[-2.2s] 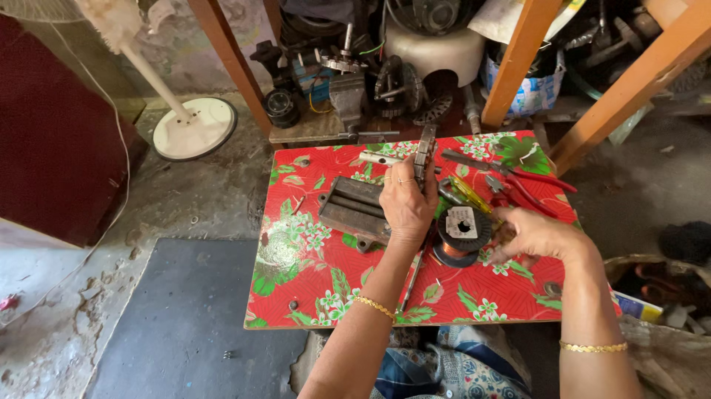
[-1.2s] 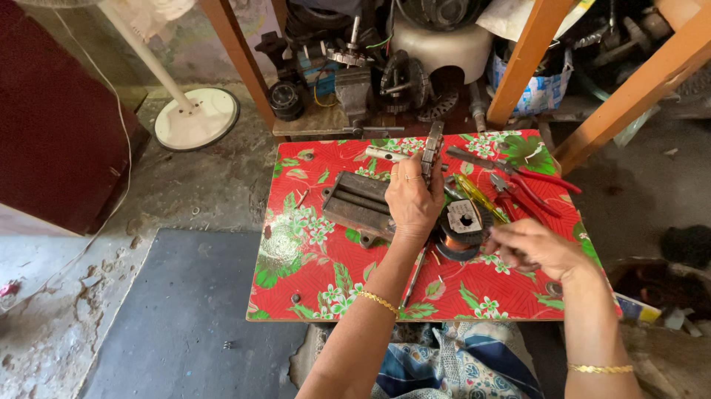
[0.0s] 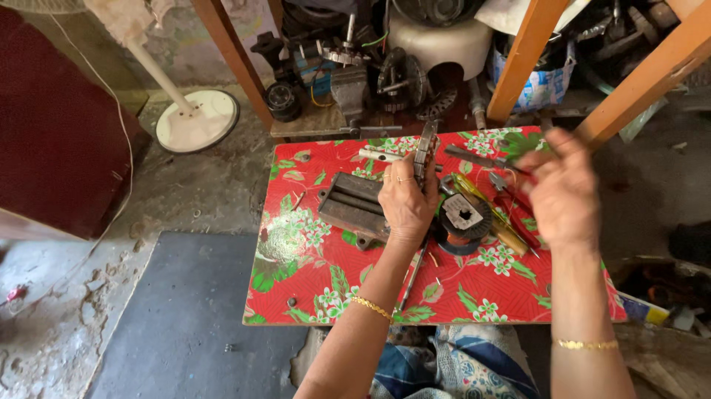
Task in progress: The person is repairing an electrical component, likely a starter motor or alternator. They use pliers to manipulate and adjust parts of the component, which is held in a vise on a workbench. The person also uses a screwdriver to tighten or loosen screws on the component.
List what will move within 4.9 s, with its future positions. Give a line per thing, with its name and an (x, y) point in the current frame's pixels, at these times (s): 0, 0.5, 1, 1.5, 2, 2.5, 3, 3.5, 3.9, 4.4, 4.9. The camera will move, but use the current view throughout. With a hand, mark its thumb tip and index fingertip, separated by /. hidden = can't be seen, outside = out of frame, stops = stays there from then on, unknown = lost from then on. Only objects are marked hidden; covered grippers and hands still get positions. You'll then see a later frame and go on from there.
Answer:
black spool of copper wire: (462, 222) (458, 217) (452, 225) (461, 223) (468, 236) (465, 240) (467, 235) (470, 233) (472, 225) (462, 217) (470, 225)
right hand: (550, 181)/(553, 133) (447, 222)/(467, 190) (454, 204)/(459, 185) (541, 149)/(488, 179) (543, 145)/(531, 198) (448, 213)/(467, 188) (455, 252)/(460, 240) (505, 200)/(507, 211) (520, 198)/(516, 194) (495, 177)/(499, 183) (499, 178)/(501, 187)

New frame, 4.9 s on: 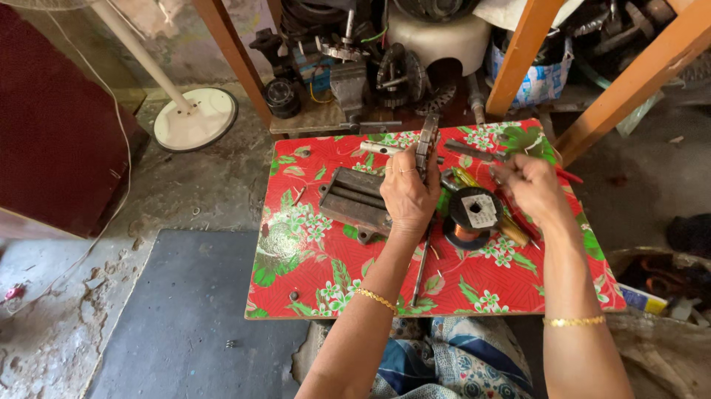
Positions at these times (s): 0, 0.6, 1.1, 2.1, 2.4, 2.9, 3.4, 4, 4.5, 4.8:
black spool of copper wire: (472, 218) (469, 213) (469, 221) (462, 220) (459, 214) (461, 211) (462, 220) stops
right hand: (499, 171)/(502, 180) (484, 162)/(489, 173) (490, 209)/(501, 205) (471, 175)/(465, 168) (486, 163)/(478, 157) (585, 124)/(589, 125) (458, 150)/(456, 133) (443, 154)/(447, 156) (437, 137)/(450, 140) (425, 135)/(441, 141)

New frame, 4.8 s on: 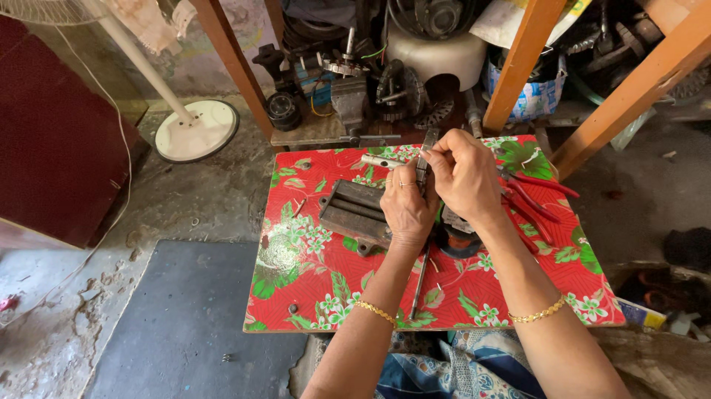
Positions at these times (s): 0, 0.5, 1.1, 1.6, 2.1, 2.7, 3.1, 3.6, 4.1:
left hand: (431, 174)/(415, 161) (431, 178)/(413, 166) (426, 176)/(408, 171) (429, 179)/(410, 158) (427, 178)/(406, 157) (427, 180)/(411, 159) (427, 184)/(411, 159) (416, 167)/(410, 173) (402, 161)/(404, 175)
right hand: (424, 150)/(439, 155) (411, 150)/(422, 148) (387, 170)/(402, 162) (433, 180)/(438, 181) (430, 180)/(436, 179) (432, 179)/(435, 178) (432, 178)/(435, 178) (433, 180)/(433, 173) (436, 177)/(439, 177)

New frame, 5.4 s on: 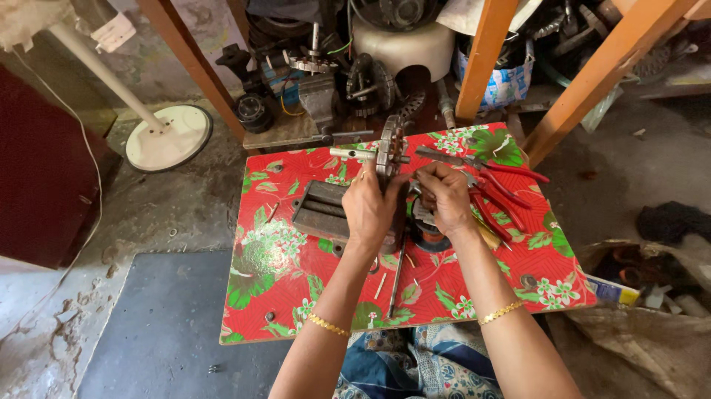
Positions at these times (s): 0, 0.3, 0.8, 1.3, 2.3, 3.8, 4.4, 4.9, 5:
round slotted metal stator with shaft: (389, 153) (391, 156) (382, 173) (385, 173) (383, 175) (375, 189) (386, 161) (383, 175) (383, 176)
left hand: (405, 172)/(375, 156) (395, 178)/(377, 164) (388, 197)/(369, 186) (399, 182)/(363, 158) (386, 195)/(364, 165) (386, 196)/(352, 170) (373, 198)/(375, 184) (389, 192)/(367, 160) (386, 194)/(367, 161)
right hand: (422, 173)/(420, 178) (417, 180)/(417, 178) (416, 182)/(416, 177) (414, 185)/(415, 175) (399, 179)/(405, 178) (351, 158)/(358, 153) (339, 198)/(339, 194) (388, 178)/(394, 173) (387, 179)/(394, 178)

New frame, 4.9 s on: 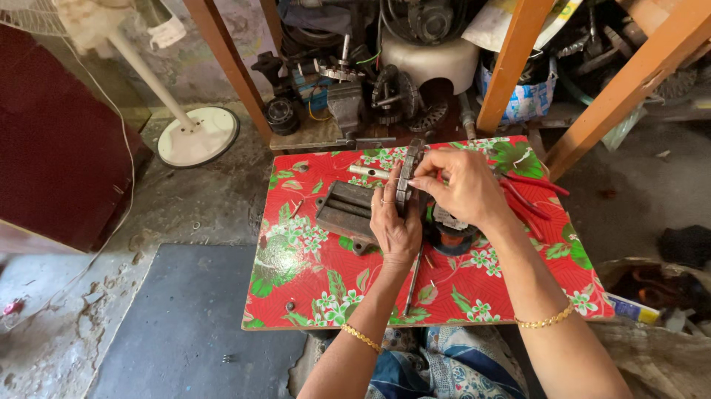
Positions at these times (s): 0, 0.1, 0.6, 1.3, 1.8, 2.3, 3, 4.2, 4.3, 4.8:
left hand: (413, 193)/(395, 161) (411, 194)/(395, 162) (409, 199)/(393, 169) (413, 196)/(394, 171) (409, 194)/(388, 169) (376, 181)/(385, 164) (389, 166)/(386, 171) (388, 179)/(389, 187) (384, 177)/(387, 185) (419, 185)/(397, 168)
right hand: (415, 178)/(421, 174) (414, 179)/(420, 179) (391, 157)/(403, 157) (419, 179)/(428, 187) (418, 189)/(423, 191) (443, 188)/(436, 185) (436, 184)/(438, 194) (445, 186)/(459, 195) (444, 188)/(465, 196) (428, 205)/(445, 204)

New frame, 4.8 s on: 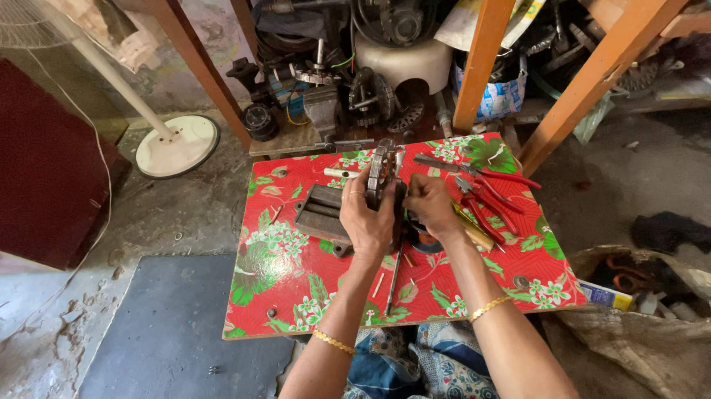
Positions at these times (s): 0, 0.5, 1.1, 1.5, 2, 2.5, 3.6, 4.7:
left hand: (391, 181)/(369, 166) (399, 205)/(406, 185) (414, 208)/(406, 202) (420, 206)/(420, 185) (417, 200)/(429, 188) (405, 164)/(417, 154) (383, 120)/(393, 125) (367, 175)/(363, 162)
right hand: (404, 201)/(420, 200) (403, 200)/(410, 199) (430, 173)/(439, 191) (455, 167)/(457, 190) (435, 205)/(438, 175) (396, 191)/(396, 190) (397, 165)/(392, 170) (410, 176)/(414, 179)

